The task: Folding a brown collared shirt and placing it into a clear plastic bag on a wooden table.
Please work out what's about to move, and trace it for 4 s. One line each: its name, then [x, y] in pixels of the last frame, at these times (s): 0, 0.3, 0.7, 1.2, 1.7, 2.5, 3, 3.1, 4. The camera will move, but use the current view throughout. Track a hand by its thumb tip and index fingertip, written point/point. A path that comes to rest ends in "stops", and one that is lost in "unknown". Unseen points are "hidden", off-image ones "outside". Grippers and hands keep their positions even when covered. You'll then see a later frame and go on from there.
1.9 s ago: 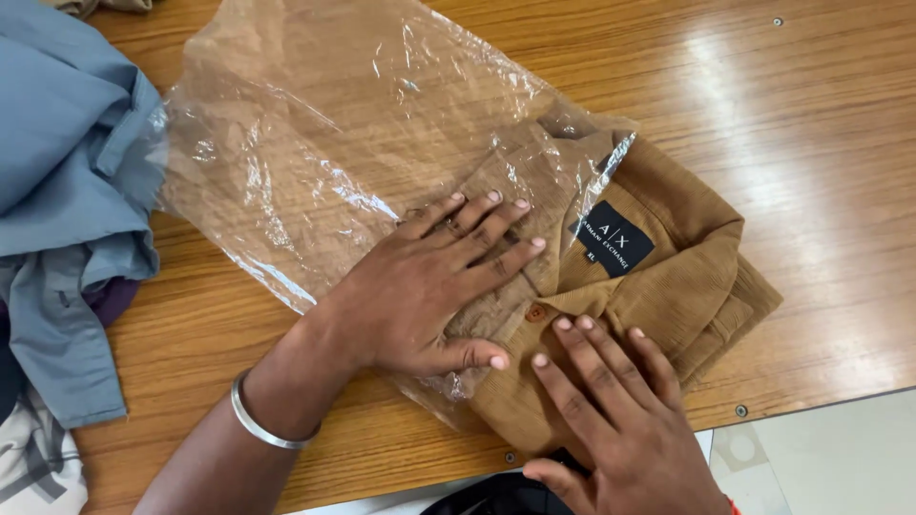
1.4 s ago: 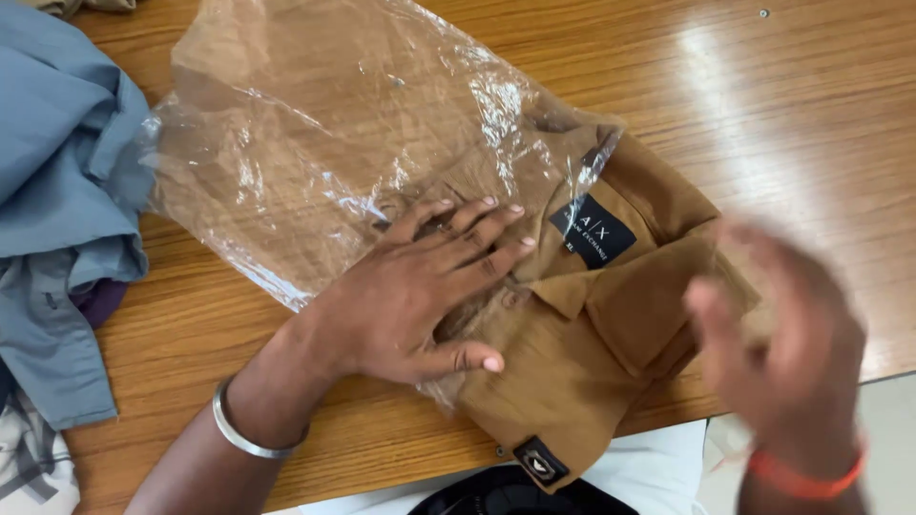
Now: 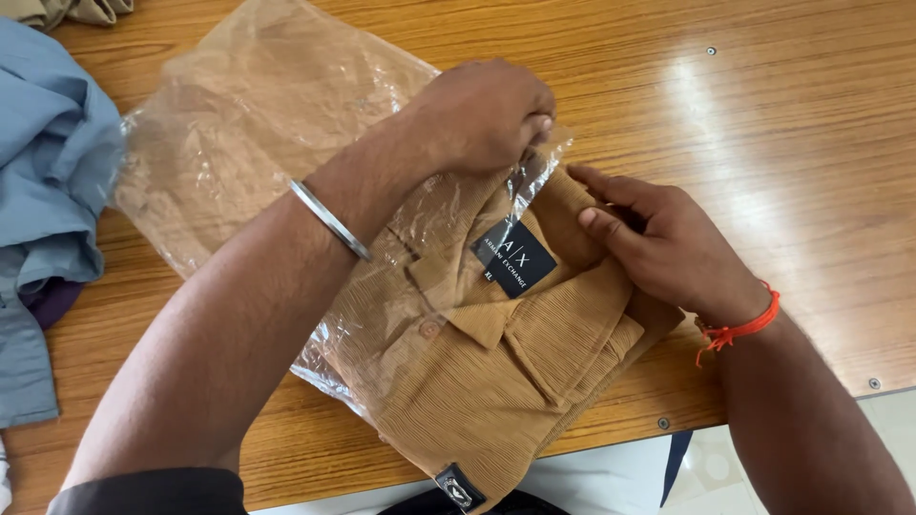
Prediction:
brown collared shirt: [494, 315] [495, 308] [504, 317] [477, 325] [500, 343] [486, 330] [479, 262] [479, 257] [479, 240]
clear plastic bag: [329, 193] [380, 173] [421, 182] [423, 167] [497, 174] [486, 178] [477, 172] [472, 167] [468, 183]
left hand: [546, 121]/[517, 150] [598, 164]/[593, 167] [559, 188]/[586, 156] [350, 426]/[296, 352] [346, 402]/[295, 324] [338, 412]/[321, 344] [344, 409]/[338, 357] [345, 401]/[336, 356] [363, 395]/[343, 356]
right hand: [582, 216]/[572, 176] [589, 197]/[623, 117] [611, 209]/[602, 187] [594, 256]/[615, 238] [631, 313]/[653, 286] [447, 478]/[424, 411] [454, 396]/[420, 324] [460, 386]/[428, 310] [445, 371]/[430, 267]

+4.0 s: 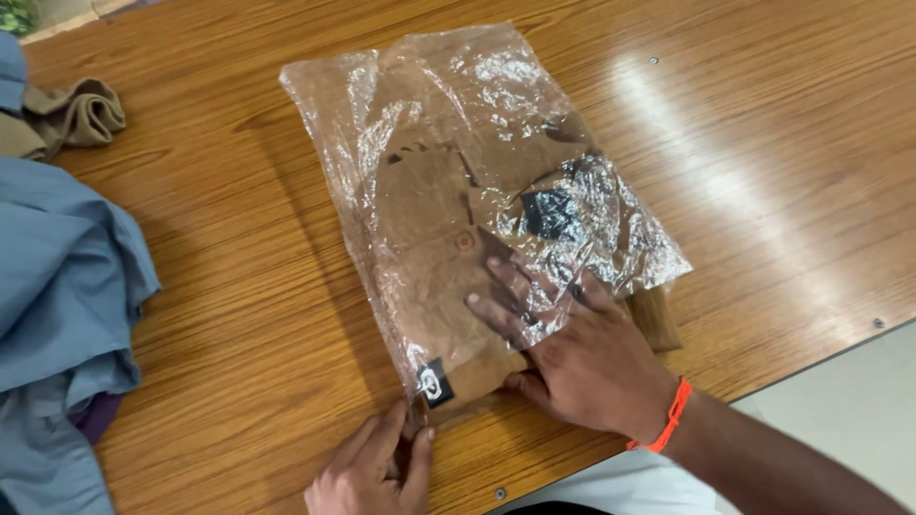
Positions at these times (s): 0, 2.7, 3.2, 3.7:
brown collared shirt: [508, 260] [474, 228] [461, 203] [459, 205]
clear plastic bag: [479, 215] [487, 245] [473, 237] [472, 245]
right hand: [500, 386]/[471, 292] [463, 329]/[441, 237] [454, 296]/[428, 210] [448, 297]/[421, 208]

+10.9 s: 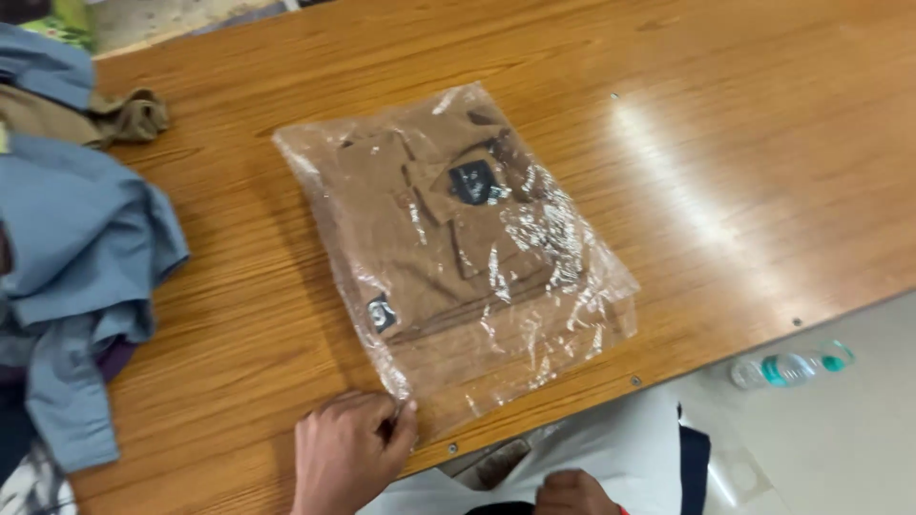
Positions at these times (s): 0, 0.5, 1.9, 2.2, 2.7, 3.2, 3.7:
brown collared shirt: [444, 222] [476, 260] [496, 288] [494, 287] [494, 282] [504, 293] [509, 303]
clear plastic bag: [455, 250] [497, 273] [504, 276] [504, 277] [499, 274] [525, 295] [527, 306]
left hand: [409, 410]/[385, 430] [552, 490]/[550, 453] [444, 226]/[423, 180] [443, 229]/[421, 182] [424, 209]/[405, 174] [375, 225]/[369, 197] [393, 227]/[371, 191]

